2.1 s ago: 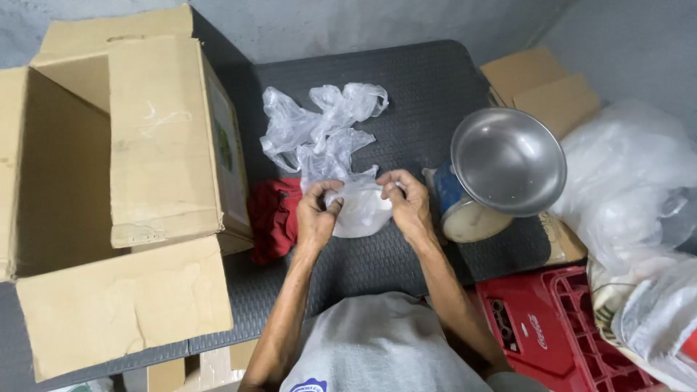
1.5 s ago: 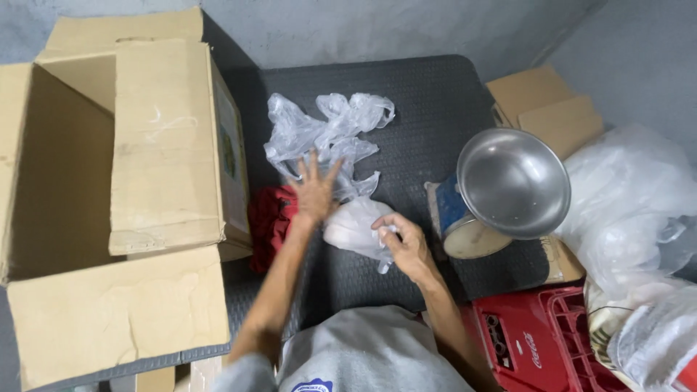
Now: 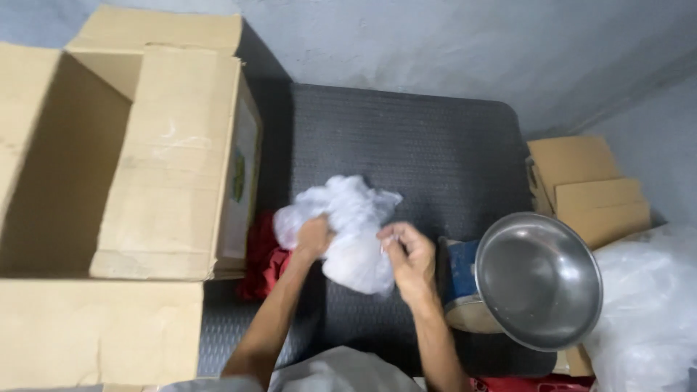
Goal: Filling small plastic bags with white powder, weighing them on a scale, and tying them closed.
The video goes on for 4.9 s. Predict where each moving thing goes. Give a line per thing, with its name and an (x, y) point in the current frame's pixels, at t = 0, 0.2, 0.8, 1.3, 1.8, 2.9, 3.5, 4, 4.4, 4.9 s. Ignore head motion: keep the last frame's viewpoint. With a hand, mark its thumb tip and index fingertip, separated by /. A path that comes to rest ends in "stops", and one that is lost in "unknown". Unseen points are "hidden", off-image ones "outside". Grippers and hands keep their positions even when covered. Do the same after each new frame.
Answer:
small filled plastic bag of white powder: (357, 261) (351, 232) (295, 179) stops
bunch of crumpled empty plastic bags: (330, 207) (299, 251) (333, 285) (350, 288) (391, 298) (533, 279) (522, 257) (509, 269) stops
left hand: (331, 231)/(326, 223) (304, 267)/(302, 267) (324, 305)/(323, 286) (350, 295)/(363, 278) (399, 353)/(397, 302) outside/(588, 369) (566, 371)/(561, 329) outside outside outside
right hand: (385, 240)/(379, 236) (355, 196)/(348, 190) (326, 199)/(327, 174) (349, 296)/(358, 277) (394, 299)/(393, 288) (565, 320)/(585, 308) (563, 314)/(599, 289) (665, 391)/outside (692, 337)/outside outside

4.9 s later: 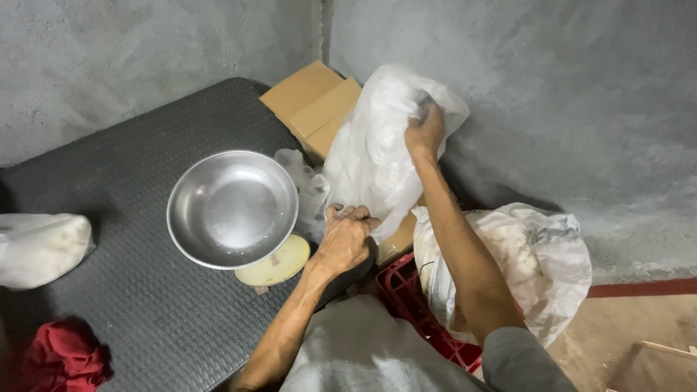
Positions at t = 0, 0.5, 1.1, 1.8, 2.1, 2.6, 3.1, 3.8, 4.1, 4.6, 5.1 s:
large translucent bag of plastic bags: (383, 147) (396, 172) stops
small clear plastic bag: hidden hidden hidden (368, 199) (367, 206) (394, 238) (384, 254) (409, 323) (387, 316) (398, 331) (391, 341)
left hand: (355, 246)/(376, 223) (358, 231)/(360, 216) (370, 201)/(357, 176) (358, 191)/(361, 189) (366, 192)/(366, 188) (372, 241)/(368, 235) (349, 234)/(351, 228) (384, 327)/(392, 309) (376, 346)/(375, 330) (367, 326)/(374, 319) (379, 349)/(374, 336)
right hand: (416, 115)/(430, 104) (401, 149)/(400, 134) (406, 204)/(382, 175) (390, 176)/(393, 168) (371, 205)/(375, 194) (420, 227)/(415, 224) (424, 247)/(419, 243) (449, 330)/(449, 329) (463, 356)/(459, 346) (453, 360)/(444, 351) (418, 353)/(416, 349)

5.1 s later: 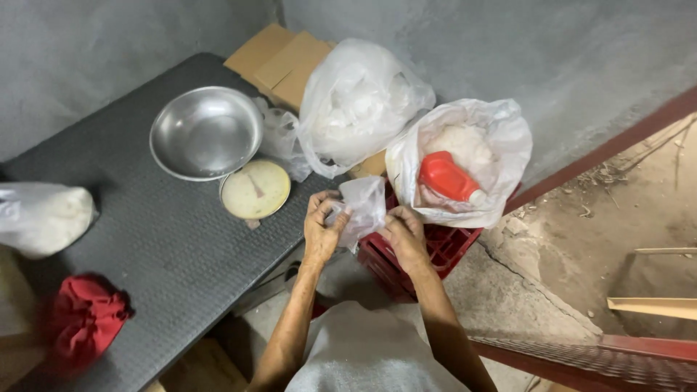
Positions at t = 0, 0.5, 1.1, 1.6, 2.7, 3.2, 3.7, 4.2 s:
small clear plastic bag: (362, 208) (370, 229) (364, 239) (359, 237) (356, 243) (360, 241) (354, 234) (356, 233)
left hand: (351, 212)/(345, 204) (325, 231)/(331, 230) (340, 226)/(338, 213) (314, 222)/(327, 218) (319, 217)/(325, 215) (325, 250)/(327, 238) (320, 239)/(320, 217) (343, 246)/(323, 230)
right hand: (387, 217)/(386, 215) (414, 213)/(404, 210) (403, 220)/(392, 222) (398, 220)/(391, 224) (379, 248)/(378, 247) (395, 222)/(386, 223) (377, 254)/(376, 224) (382, 244)/(380, 218)

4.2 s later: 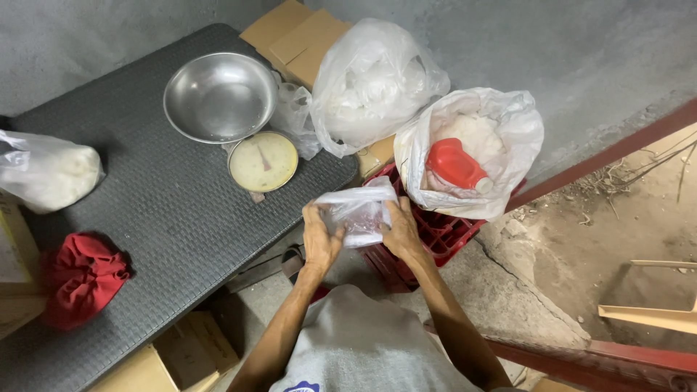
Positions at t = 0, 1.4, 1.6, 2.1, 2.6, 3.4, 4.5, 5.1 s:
small clear plastic bag: (357, 212) (358, 184) (366, 166) (374, 167) (364, 176) (364, 148) (371, 126) (368, 126)
red plastic scoop: (455, 164) (443, 154) (433, 161) (450, 164) (429, 183) (427, 176) (428, 154) (437, 149)
white sack of powder: (472, 151) (472, 151) (472, 151) (446, 119) (443, 120) (455, 111) (458, 122) (458, 129)
left hand: (343, 224)/(325, 206) (347, 180)/(339, 171) (380, 165)/(363, 158) (400, 171)/(392, 168) (402, 169)/(403, 167) (416, 150)/(402, 145) (414, 130)/(414, 124) (408, 131)/(403, 123)
right hand: (381, 227)/(382, 200) (440, 179)/(442, 164) (441, 165)/(452, 145) (456, 155)/(465, 136) (427, 182)/(443, 166) (426, 175)/(444, 166) (423, 146)/(438, 144) (435, 143)/(453, 145)

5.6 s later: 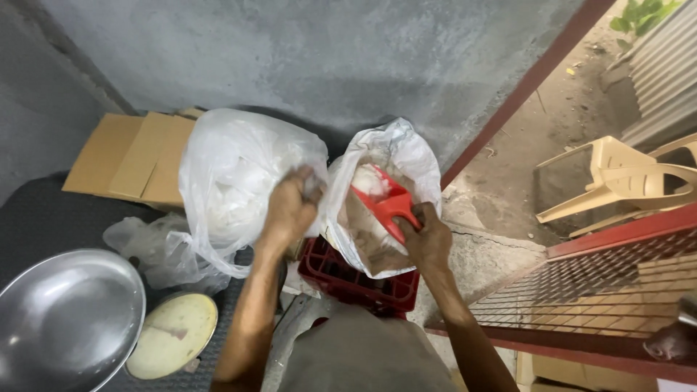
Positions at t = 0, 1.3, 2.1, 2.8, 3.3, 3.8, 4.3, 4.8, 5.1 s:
small clear plastic bag: (311, 191) (372, 133) (292, 146) (117, 252) (55, 299) (48, 312) (42, 317) (49, 311) (64, 302)
red plastic scoop: (387, 203) (408, 183) (331, 181) (195, 240) (96, 282) (51, 300) (15, 318) (53, 304) (38, 296)
left hand: (324, 190)/(309, 169) (368, 150)/(362, 120) (289, 167)/(276, 129) (120, 275)/(80, 247) (42, 336)/(8, 306) (33, 341)/outside (27, 344)/outside (26, 341)/outside (42, 330)/(12, 303)
right hand: (396, 219)/(412, 212) (416, 197)/(433, 198) (338, 189)/(353, 183) (214, 241)/(226, 223) (118, 280)/(116, 254) (32, 284)/(28, 290) outside/(0, 304) (27, 291)/(46, 288) (30, 276)/(36, 279)

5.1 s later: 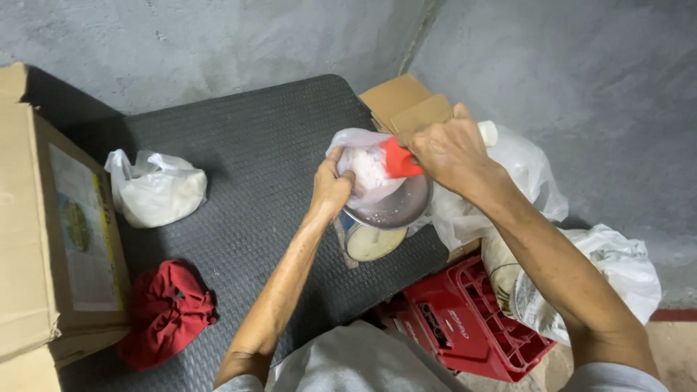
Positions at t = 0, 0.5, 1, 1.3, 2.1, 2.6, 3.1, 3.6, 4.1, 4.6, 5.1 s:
small clear plastic bag: (365, 167) (364, 167) (373, 163) (380, 173) stops
red plastic scoop: (402, 158) (400, 164) (435, 167) (448, 173) (666, 288) (595, 255) (580, 260) (567, 286) (534, 292) (541, 276) (538, 276)
white sack of powder: (597, 278) (597, 278) (597, 278) (597, 278) (597, 278) (611, 292) (596, 293) (607, 296) (611, 295) (620, 297) (624, 299)
left hand: (350, 173)/(343, 144) (350, 172)/(343, 143) (358, 164)/(351, 137) (370, 158)/(368, 127) (572, 270)/(579, 241) (561, 266)/(554, 232) (549, 258)/(535, 242) (551, 265)/(549, 244) (561, 288)/(559, 262) (564, 283)/(567, 258) (574, 283)/(568, 258)
right hand: (417, 145)/(410, 148) (415, 169)/(406, 152) (463, 181)/(473, 170) (468, 191)/(476, 189) (683, 312)/outside (608, 261)/(604, 259) (583, 270)/(579, 265) (586, 287)/(571, 277) (552, 310)/(550, 305) (543, 277)/(554, 270) (544, 270)/(554, 265)

